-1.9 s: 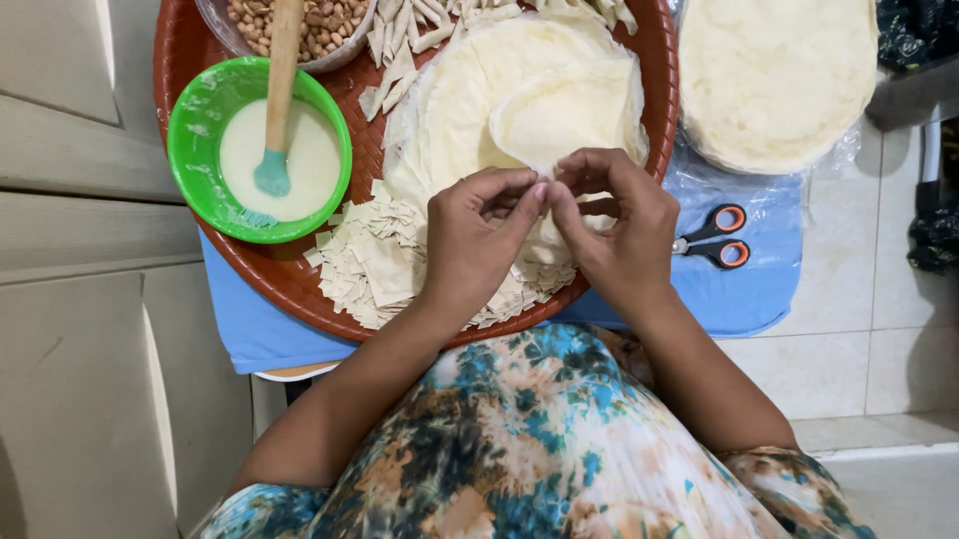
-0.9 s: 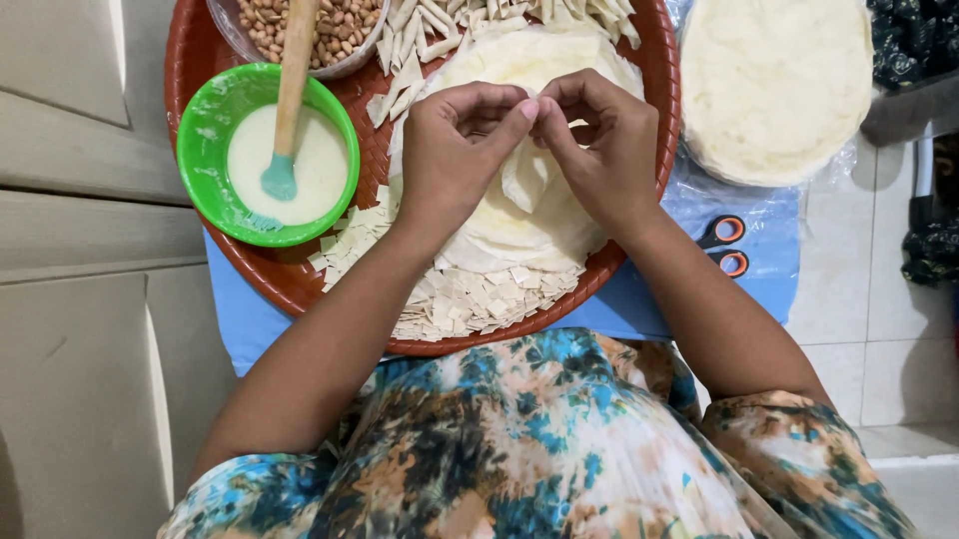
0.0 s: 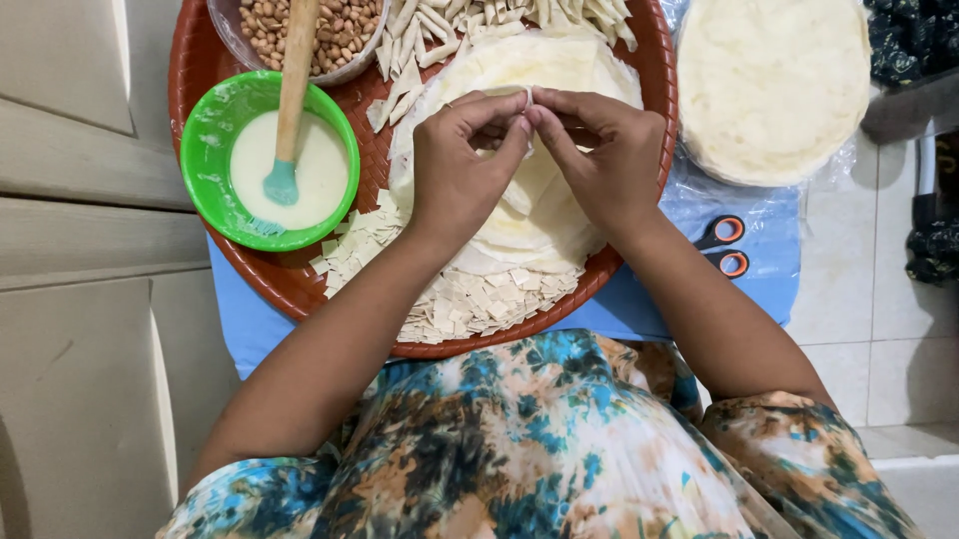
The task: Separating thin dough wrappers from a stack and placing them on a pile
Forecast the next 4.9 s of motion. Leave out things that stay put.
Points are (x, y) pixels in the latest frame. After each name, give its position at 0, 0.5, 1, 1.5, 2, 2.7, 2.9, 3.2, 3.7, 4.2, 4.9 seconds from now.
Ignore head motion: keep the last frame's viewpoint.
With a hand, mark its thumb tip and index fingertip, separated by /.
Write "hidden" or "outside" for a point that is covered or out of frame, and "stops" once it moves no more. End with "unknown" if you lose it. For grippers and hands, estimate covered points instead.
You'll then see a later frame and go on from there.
right hand: (533, 111)/(534, 94) (542, 111)/(538, 108) (541, 102)/(545, 112) (538, 110)/(545, 105) (544, 106)/(546, 109) (539, 103)/(543, 113) (536, 105)/(544, 119) (542, 102)/(547, 118) (534, 110)/(537, 96) (546, 103)/(549, 112) (538, 109)/(544, 120)

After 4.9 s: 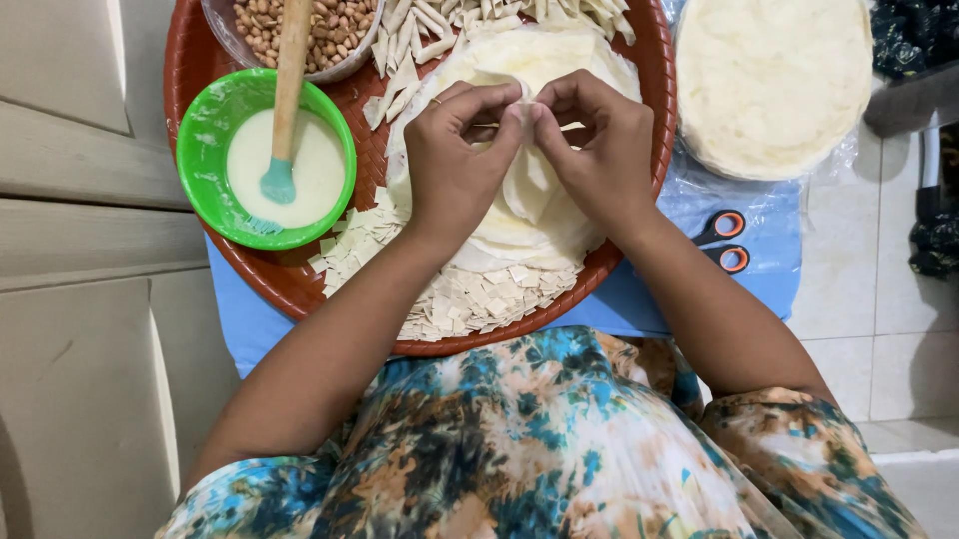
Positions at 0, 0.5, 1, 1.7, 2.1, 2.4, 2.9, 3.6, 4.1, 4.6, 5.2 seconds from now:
right hand: (532, 105)/(538, 116) (531, 106)/(534, 101) (536, 104)/(539, 109) (529, 106)/(540, 108) (539, 103)/(536, 99) (541, 102)/(542, 106) (534, 104)/(540, 111) (533, 102)/(532, 98) (537, 95)/(540, 107) (533, 104)/(535, 108) (536, 99)/(545, 114)

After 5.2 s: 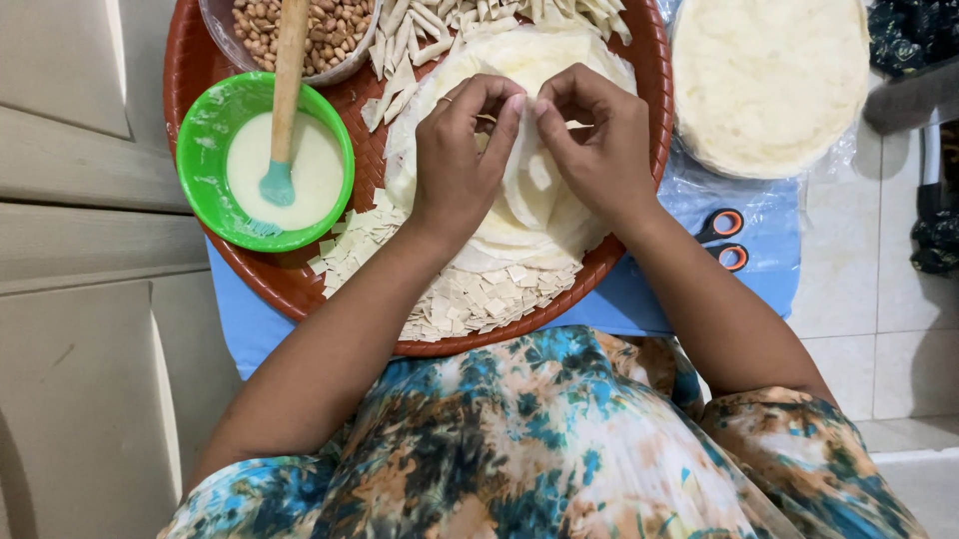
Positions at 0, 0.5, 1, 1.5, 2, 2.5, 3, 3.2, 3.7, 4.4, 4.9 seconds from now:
right hand: (532, 100)/(542, 114) (536, 97)/(537, 110) (530, 100)/(535, 109) (529, 100)/(538, 101) (528, 99)/(528, 102) (534, 104)/(530, 102) (531, 109)/(530, 111) (526, 103)/(532, 112) (528, 97)/(536, 106) (532, 95)/(535, 105) (531, 102)/(554, 74)

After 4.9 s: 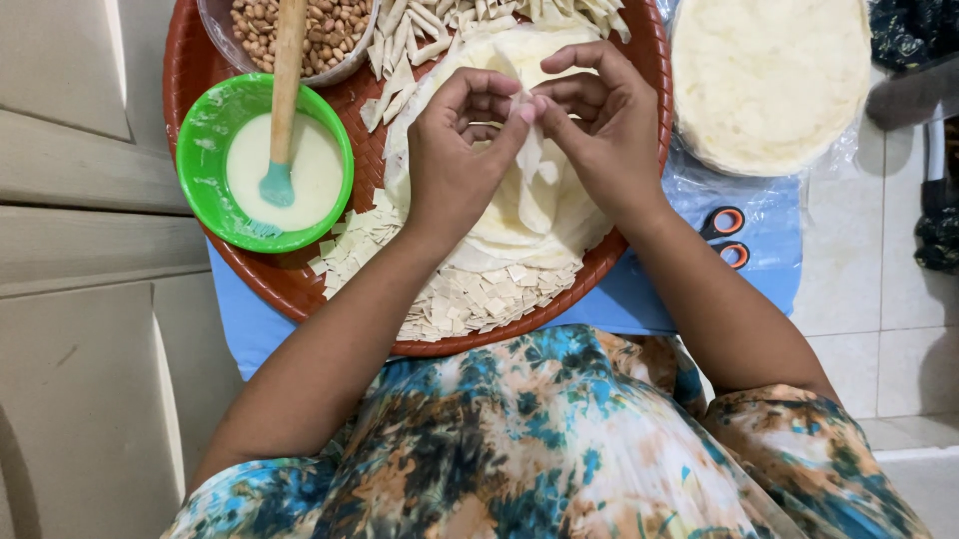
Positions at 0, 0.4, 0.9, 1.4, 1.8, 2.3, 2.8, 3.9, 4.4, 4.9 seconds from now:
thin round dough wrapper: (529, 142) (520, 143) (519, 139) (522, 143) (520, 135) (513, 136) (506, 120) (526, 92) stops
left hand: (534, 106)/(517, 96) (528, 112)/(503, 86) (512, 102)/(492, 83) (528, 111)/(498, 86) (518, 112)/(489, 80) (505, 116)/(476, 74) (502, 111)/(510, 107) (516, 114)/(495, 101) (499, 101)/(491, 129) (496, 90)/(495, 111)
right hand: (528, 101)/(551, 73) (520, 109)/(552, 63) (528, 100)/(560, 58) (524, 104)/(553, 67) (531, 106)/(551, 67) (542, 121)/(508, 110) (508, 129)/(513, 130) (533, 112)/(526, 117) (523, 122)/(524, 123) (507, 140)/(515, 116)

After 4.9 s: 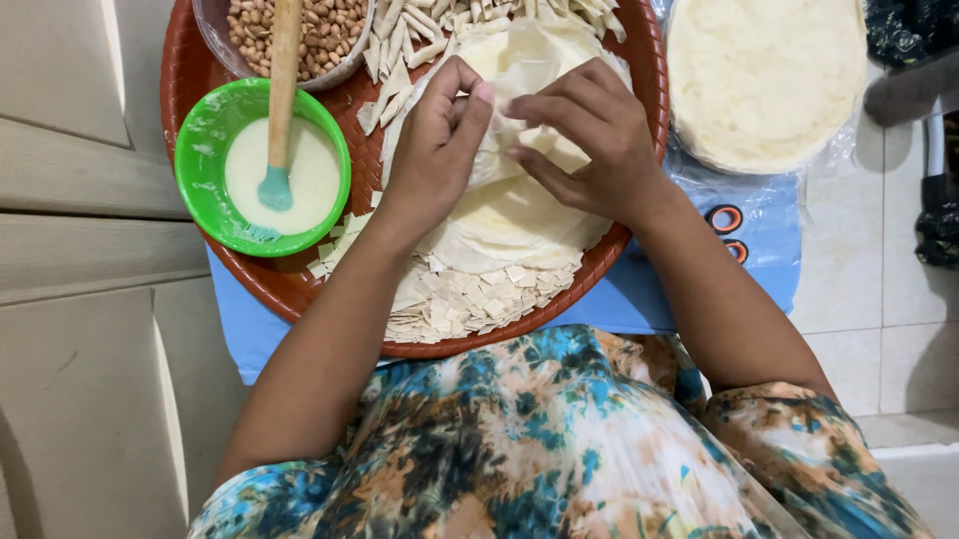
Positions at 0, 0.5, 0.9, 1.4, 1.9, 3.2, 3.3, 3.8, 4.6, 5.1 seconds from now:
thin round dough wrapper: (517, 99) (514, 101) (506, 102) (503, 103) (504, 94) (508, 93) (503, 93) (463, 51) (521, 51) (531, 57)
left hand: (491, 91)/(490, 112) (500, 93)/(494, 116) (486, 82)/(481, 105) (490, 85)/(487, 107) (505, 97)/(515, 122) (492, 91)/(504, 116) (501, 97)/(501, 121) (558, 145)/(546, 133) (510, 87)/(501, 112) (534, 102)/(537, 127)
right hand: (503, 142)/(510, 117) (513, 127)/(515, 133) (521, 122)/(524, 133) (506, 142)/(510, 144) (520, 122)/(517, 122) (522, 128)/(545, 106) (510, 126)/(558, 81) (542, 147)/(540, 88) (552, 89)/(570, 78) (528, 109)/(537, 91)

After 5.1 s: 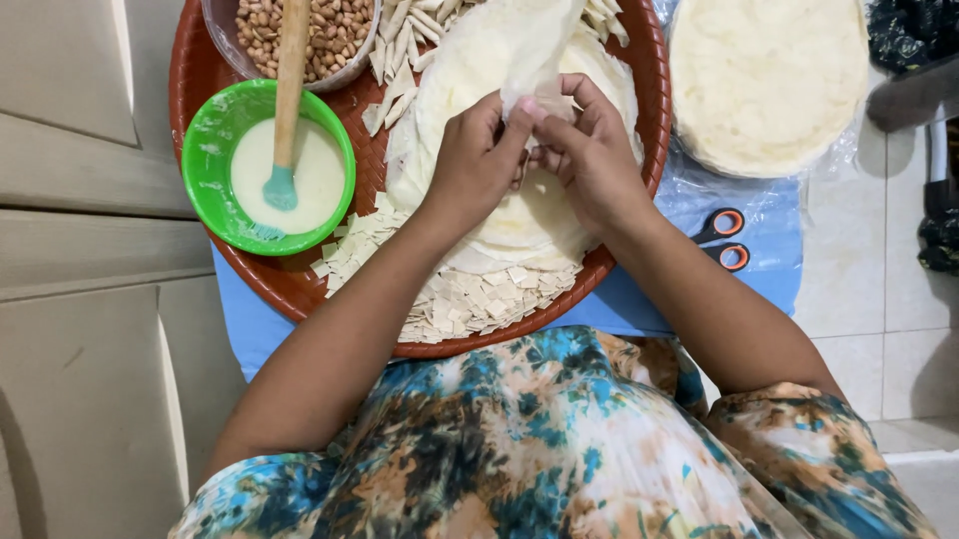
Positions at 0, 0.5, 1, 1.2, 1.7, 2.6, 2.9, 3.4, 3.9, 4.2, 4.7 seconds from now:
thin round dough wrapper: (532, 60) (528, 70) (530, 64) (532, 62) (537, 65) (510, 66) stops
left hand: (535, 104)/(538, 129) (498, 83)/(505, 114) (506, 96)/(512, 119) (529, 112)/(521, 138) (523, 117)/(530, 134) (498, 101)/(509, 115) (496, 104)/(510, 117) (489, 108)/(495, 123) (479, 86)/(483, 113) (477, 82)/(474, 117) (478, 83)/(474, 119)
right hand: (529, 111)/(539, 93) (548, 105)/(559, 86) (532, 102)/(546, 112) (528, 121)/(533, 92) (530, 138)/(556, 92) (501, 141)/(520, 137) (501, 140)/(521, 140) (501, 138)/(517, 145) (509, 142)/(514, 143) (503, 144)/(514, 129) (502, 144)/(516, 138)

